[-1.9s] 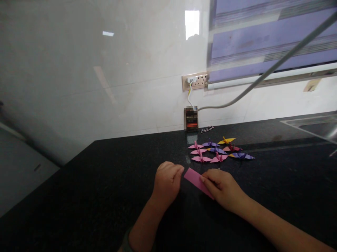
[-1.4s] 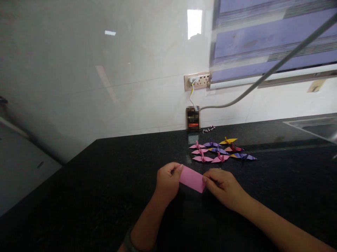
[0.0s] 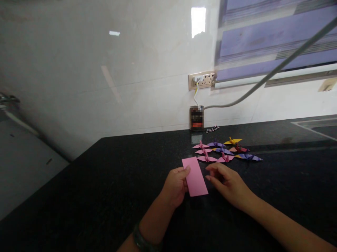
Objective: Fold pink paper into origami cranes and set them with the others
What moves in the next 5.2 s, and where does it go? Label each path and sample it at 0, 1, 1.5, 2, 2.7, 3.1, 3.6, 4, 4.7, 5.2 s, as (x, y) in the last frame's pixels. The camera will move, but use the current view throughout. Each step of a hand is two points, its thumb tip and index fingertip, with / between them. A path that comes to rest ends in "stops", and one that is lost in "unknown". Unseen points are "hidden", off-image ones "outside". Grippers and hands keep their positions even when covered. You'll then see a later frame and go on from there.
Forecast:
folded pink paper sheet: (195, 176) (202, 173) (202, 174) (201, 174) (200, 172) (201, 172) (200, 172) (200, 172) (207, 180) (205, 180)
left hand: (191, 166)/(197, 170) (199, 174)/(199, 181) (201, 177)/(199, 184) (200, 176)/(199, 186) (198, 175)/(198, 184) (202, 178)/(200, 183) (202, 178)/(201, 184) (202, 178)/(201, 184) (199, 181)/(199, 186) (200, 173)/(199, 173)
right hand: (209, 177)/(206, 173) (205, 177)/(209, 186) (204, 179)/(202, 185) (204, 179)/(204, 187) (203, 185)/(202, 189) (204, 183)/(203, 189) (203, 184)/(203, 190) (203, 183)/(203, 190) (208, 178)/(206, 159) (209, 173)/(208, 172)

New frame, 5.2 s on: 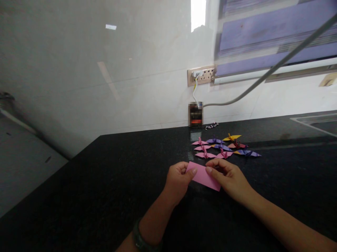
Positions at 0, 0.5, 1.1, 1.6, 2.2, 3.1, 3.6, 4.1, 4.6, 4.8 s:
folded pink paper sheet: (203, 176) (213, 196) (214, 196) (207, 190) (210, 196) (212, 195) (213, 195) (206, 186) (205, 175) (206, 176)
left hand: (198, 169)/(198, 169) (204, 179)/(204, 185) (205, 179)/(204, 186) (202, 174)/(202, 181) (203, 175)/(205, 177) (203, 176)/(204, 176) (203, 174)/(205, 177) (197, 169)/(198, 170) (192, 166)/(194, 167) (193, 166)/(194, 168)
right hand: (208, 169)/(207, 168) (207, 176)/(207, 180) (207, 174)/(209, 180) (206, 178)/(205, 180) (207, 179)/(206, 183) (206, 177)/(207, 180) (207, 178)/(207, 182) (206, 180)/(207, 183) (210, 169)/(213, 175) (210, 169)/(213, 175)

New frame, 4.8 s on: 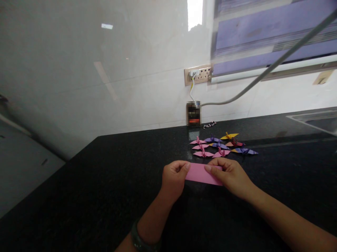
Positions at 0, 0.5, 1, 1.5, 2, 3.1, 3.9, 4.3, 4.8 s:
folded pink paper sheet: (203, 174) (203, 174) (201, 175) (205, 173) (205, 183) (202, 172) (201, 171) (202, 173) (203, 174)
left hand: (190, 165)/(192, 166) (190, 165)/(193, 166) (186, 163)/(188, 166) (194, 170)/(194, 173) (200, 175)/(202, 180) (197, 169)/(198, 176) stops
right hand: (208, 167)/(210, 173) (207, 167)/(210, 173) (206, 169)/(208, 175) (212, 161)/(213, 167) (209, 169)/(209, 175) (202, 172)/(203, 177) (203, 171)/(207, 179) (206, 167)/(208, 174) (215, 157)/(214, 168)

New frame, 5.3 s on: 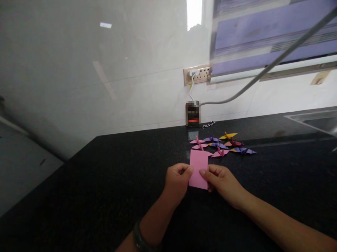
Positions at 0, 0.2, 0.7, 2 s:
right hand: (201, 170)/(204, 180) (201, 172)/(209, 183) (199, 175)/(211, 188) (205, 170)/(201, 173)

